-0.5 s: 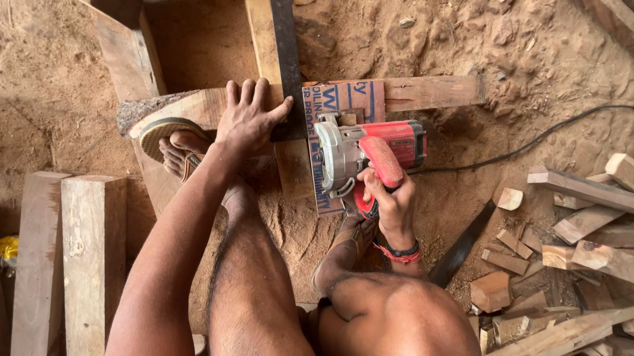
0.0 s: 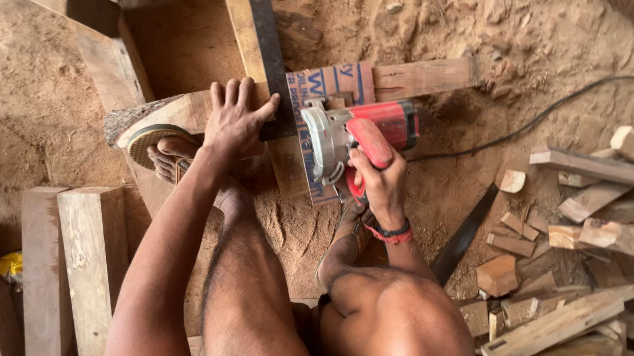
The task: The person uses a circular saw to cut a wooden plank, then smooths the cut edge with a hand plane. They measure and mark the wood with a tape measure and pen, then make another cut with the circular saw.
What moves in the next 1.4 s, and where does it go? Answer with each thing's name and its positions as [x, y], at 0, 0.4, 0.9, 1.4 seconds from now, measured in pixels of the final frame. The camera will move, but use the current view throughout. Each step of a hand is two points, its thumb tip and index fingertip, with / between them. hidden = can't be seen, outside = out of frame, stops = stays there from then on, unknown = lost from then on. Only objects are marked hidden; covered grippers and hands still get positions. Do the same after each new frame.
red and silver circular saw: [351, 135] [348, 124] [346, 122] [347, 118]
left hand: [255, 135]/[281, 93] [253, 139]/[277, 94] [252, 148]/[278, 95] [254, 141]/[278, 98]
right hand: [354, 152]/[356, 150] [349, 137]/[349, 137] [349, 132]/[350, 133] [348, 129]/[350, 134]

